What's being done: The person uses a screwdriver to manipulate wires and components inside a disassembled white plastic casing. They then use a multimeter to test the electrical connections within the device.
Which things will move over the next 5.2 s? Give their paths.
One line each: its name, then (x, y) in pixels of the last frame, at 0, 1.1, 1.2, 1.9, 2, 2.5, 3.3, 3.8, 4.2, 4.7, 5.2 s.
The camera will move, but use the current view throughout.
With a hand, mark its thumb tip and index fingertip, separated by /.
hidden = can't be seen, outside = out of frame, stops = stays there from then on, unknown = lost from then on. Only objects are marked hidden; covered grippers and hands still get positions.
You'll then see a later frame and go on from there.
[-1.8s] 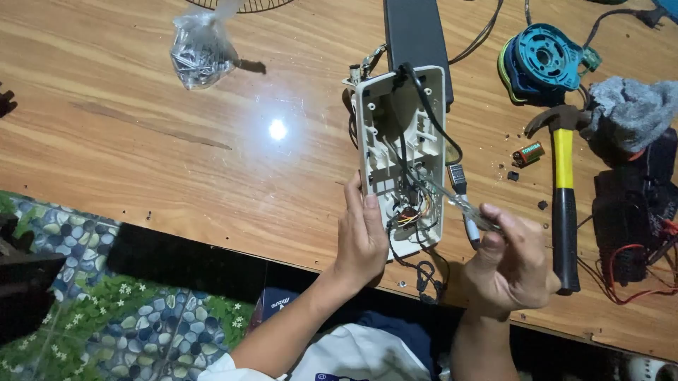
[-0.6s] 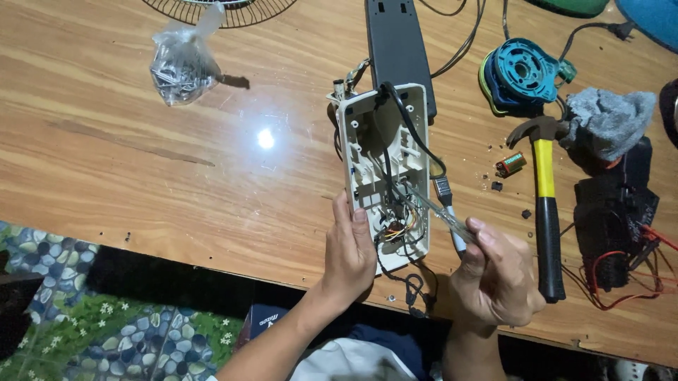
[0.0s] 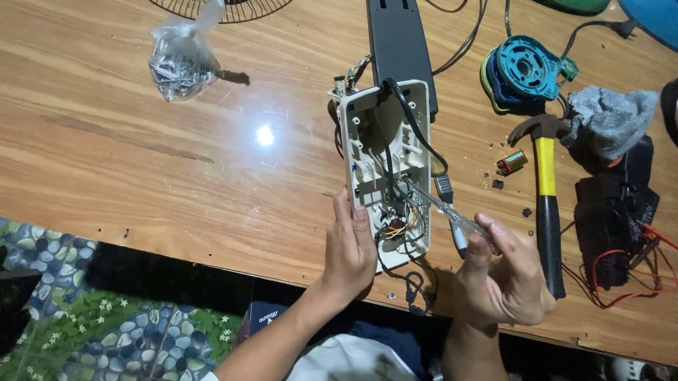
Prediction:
white plastic casing: (387, 175) (387, 175) (388, 174) (385, 172) (388, 173) (385, 172) (401, 191) (405, 197) (403, 194) stops
clear-handled screwdriver: (452, 216) (454, 213) (456, 210) (448, 211) (450, 211) (460, 208) (471, 218) (475, 220) (479, 216) (470, 219) (472, 217)
left hand: (360, 207)/(366, 192) (361, 207)/(366, 193) (362, 207)/(367, 194) (359, 207)/(365, 190) (362, 207)/(367, 191) (357, 207)/(367, 197) (372, 213)/(380, 198) (373, 218)/(380, 210) (373, 215)/(380, 205) (373, 214)/(381, 200) (371, 214)/(379, 206)
right hand: (479, 233)/(496, 231) (465, 218)/(495, 205) (468, 224)/(503, 222) (476, 237)/(503, 229) (471, 237)/(513, 245) (468, 227)/(491, 224) (487, 235)/(504, 208) (482, 233)/(514, 245) (498, 225)/(544, 229) (479, 232)/(536, 250) (487, 231)/(537, 243)

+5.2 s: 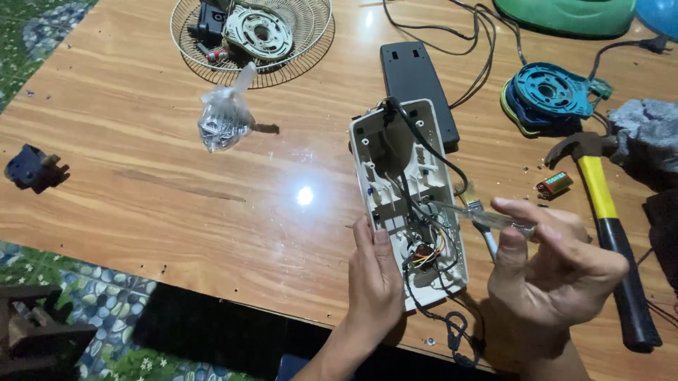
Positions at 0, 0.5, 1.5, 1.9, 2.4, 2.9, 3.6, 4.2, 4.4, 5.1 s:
white plastic casing: (408, 203) (404, 205) (404, 205) (406, 202) (405, 206) (397, 198) (395, 202) stops
clear-handled screwdriver: (484, 218) (485, 227) (486, 232) (490, 231) (488, 247) (473, 242) (475, 233) (470, 232) (474, 242) (468, 246)
left hand: (382, 230)/(392, 223) (379, 232)/(388, 224) (380, 234)/(390, 225) (383, 232)/(393, 232) (311, 96)/(331, 71) (364, 71)/(414, 121) (344, 89)/(393, 127) stops
right hand: (504, 233)/(561, 237) (529, 242)/(573, 243) (510, 245)/(565, 247) (518, 246)/(573, 251) (501, 276)/(557, 270) (479, 261)/(513, 250) (474, 242)/(517, 230) (472, 238)/(506, 231) (469, 234)/(495, 234) (476, 241)/(497, 265)

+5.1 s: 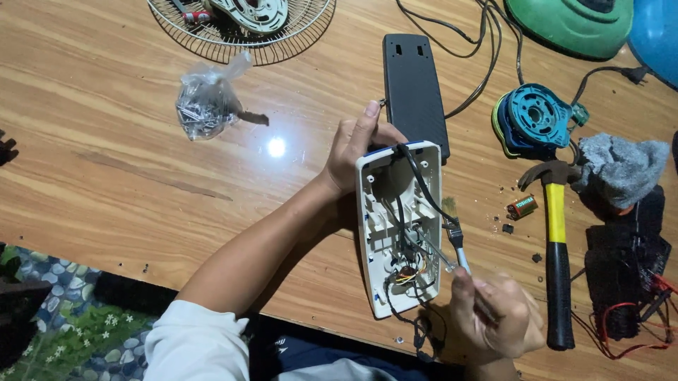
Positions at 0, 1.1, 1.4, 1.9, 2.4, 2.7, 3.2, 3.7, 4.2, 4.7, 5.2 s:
clear-handled screwdriver: (460, 274) (461, 262) (463, 265) (460, 266) (460, 268) (465, 263) (459, 263) (465, 270) (472, 275) (496, 270) (445, 249)
right hand: (469, 272)/(483, 295) (469, 275)/(490, 270) (471, 274)/(497, 278) (468, 282)/(484, 281) (467, 294)/(475, 282) (473, 276)/(492, 271) (457, 297)/(472, 284) (459, 293)/(477, 274) (462, 281)/(504, 271) (499, 281)/(540, 280) (427, 237)/(437, 220)

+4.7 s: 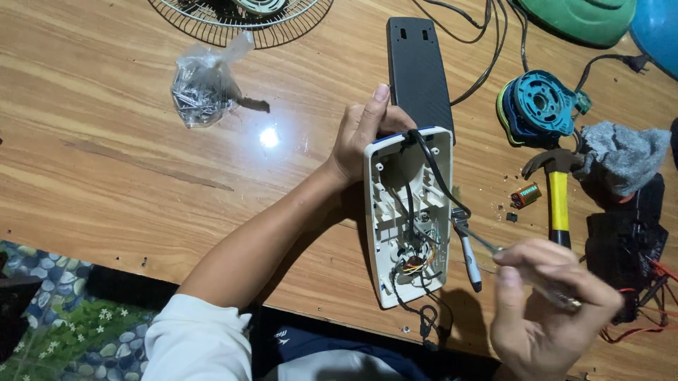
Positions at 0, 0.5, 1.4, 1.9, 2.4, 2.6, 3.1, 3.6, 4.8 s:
clear-handled screwdriver: (509, 259) (452, 238) (490, 254) (508, 241) (501, 239) (505, 241) (460, 258) (453, 257) (485, 286)
gray box capacitor: (422, 225) (422, 225) (422, 225) (422, 225) (422, 225) (422, 225) (425, 228) (423, 226) (457, 257)
right hand: (510, 269)/(555, 269) (433, 225)/(444, 209) (455, 242)/(462, 222) (491, 232)/(494, 222) (482, 231)/(486, 223) (486, 228)/(490, 219) (424, 247)/(437, 218) (419, 243)/(433, 224) (437, 272)/(465, 278)

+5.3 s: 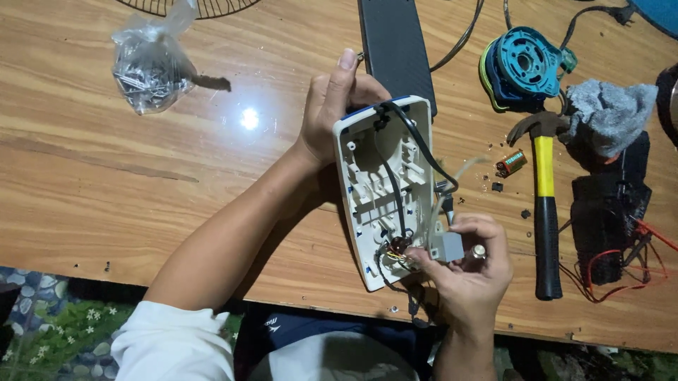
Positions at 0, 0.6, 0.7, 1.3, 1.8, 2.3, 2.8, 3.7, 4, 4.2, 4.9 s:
clear-handled screwdriver: (476, 255) (472, 254) (472, 253) (452, 292) (448, 293) (447, 292) (445, 294) (440, 285) (442, 286) (447, 279) (446, 280)
gray box capacitor: (447, 247) (456, 228) (455, 228) (453, 224) (452, 225) (448, 228) (447, 225) (436, 225) (440, 226) (435, 226) (442, 224)
right hand: (414, 250)/(456, 227) (447, 251)/(459, 209) (447, 251)/(460, 209) (463, 242)/(449, 214) (461, 242)/(445, 209) (460, 243)/(442, 213) (458, 240)/(440, 210) (444, 240)/(440, 223) (444, 246)/(439, 209) (443, 249)/(444, 218) (447, 240)/(456, 209)

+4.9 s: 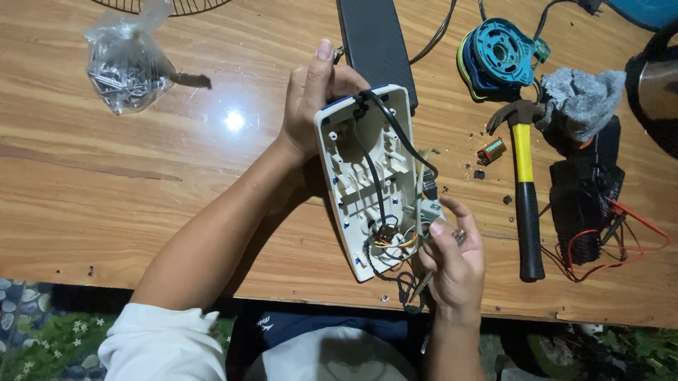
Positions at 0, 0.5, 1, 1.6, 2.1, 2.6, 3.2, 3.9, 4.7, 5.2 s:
clear-handled screwdriver: (436, 267) (437, 265) (444, 264) (451, 264) (454, 264) (447, 262) (448, 244) (450, 237) (434, 237) (423, 235)
gray box capacitor: (430, 212) (429, 210) (439, 212) (438, 223) (433, 212) (431, 208) (431, 205) (435, 202) (404, 206) (388, 199)
right hand: (436, 228)/(443, 197) (437, 230)/(439, 213) (442, 236)/(454, 216) (437, 243)/(456, 223) (443, 235)/(446, 221) (440, 225)/(434, 219) (424, 228)/(434, 187) (432, 224)/(435, 195) (407, 224)/(410, 204) (404, 215)/(408, 203)

